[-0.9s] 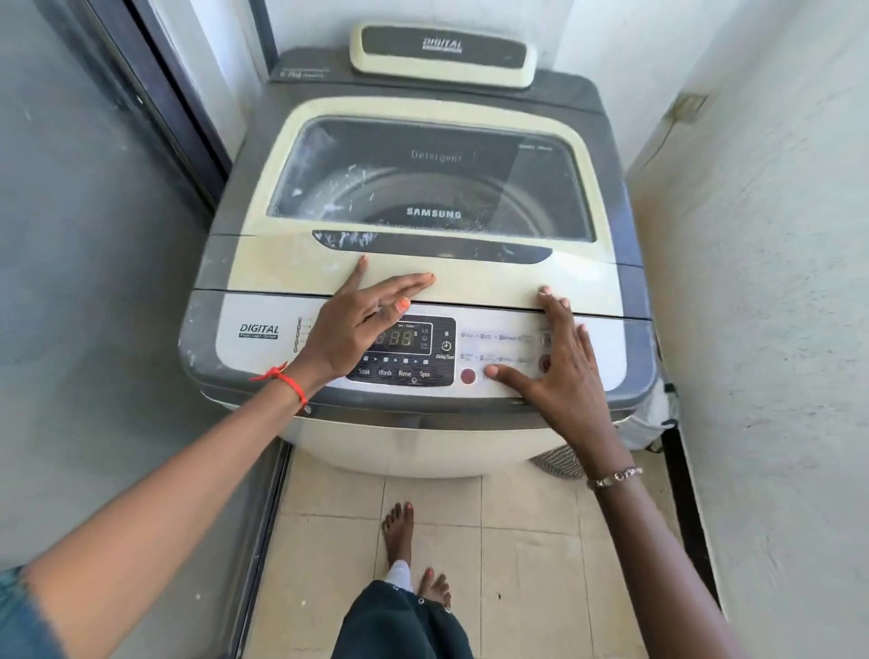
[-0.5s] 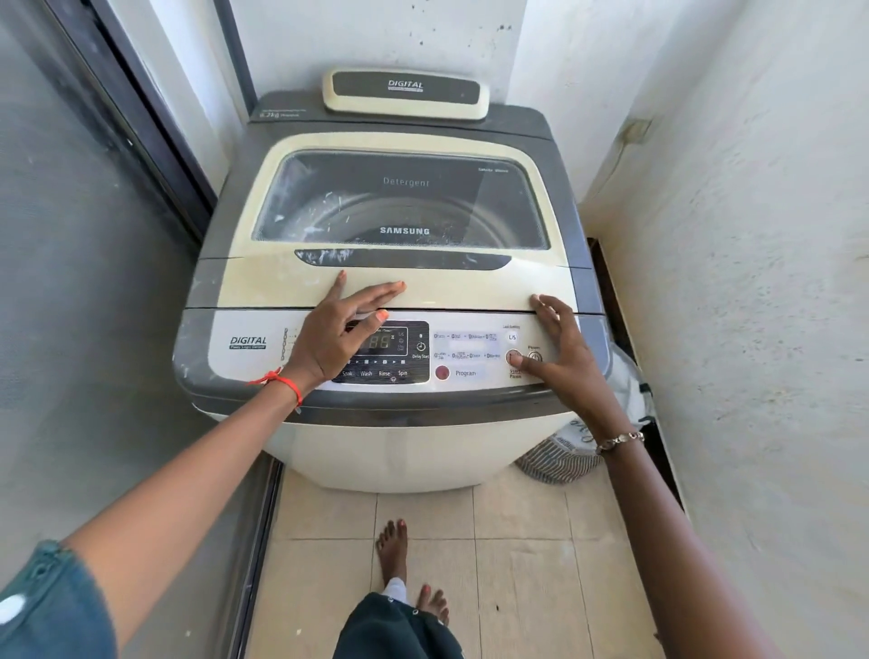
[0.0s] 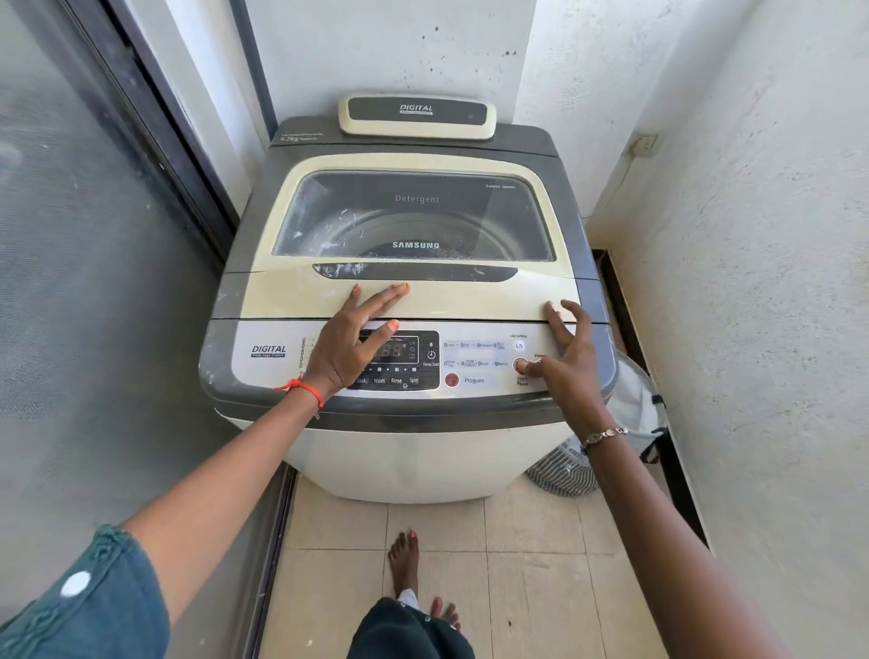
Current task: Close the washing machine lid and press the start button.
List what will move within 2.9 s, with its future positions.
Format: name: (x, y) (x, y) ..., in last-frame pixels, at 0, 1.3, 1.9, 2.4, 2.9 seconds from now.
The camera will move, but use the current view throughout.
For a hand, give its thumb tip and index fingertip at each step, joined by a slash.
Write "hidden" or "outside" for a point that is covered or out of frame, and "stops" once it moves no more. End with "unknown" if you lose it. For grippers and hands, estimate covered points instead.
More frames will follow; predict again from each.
left hand: (397, 319)/(407, 285) (401, 324)/(390, 269) stops
right hand: (516, 367)/(555, 306) (487, 359)/(531, 302) (490, 354)/(532, 304) stops

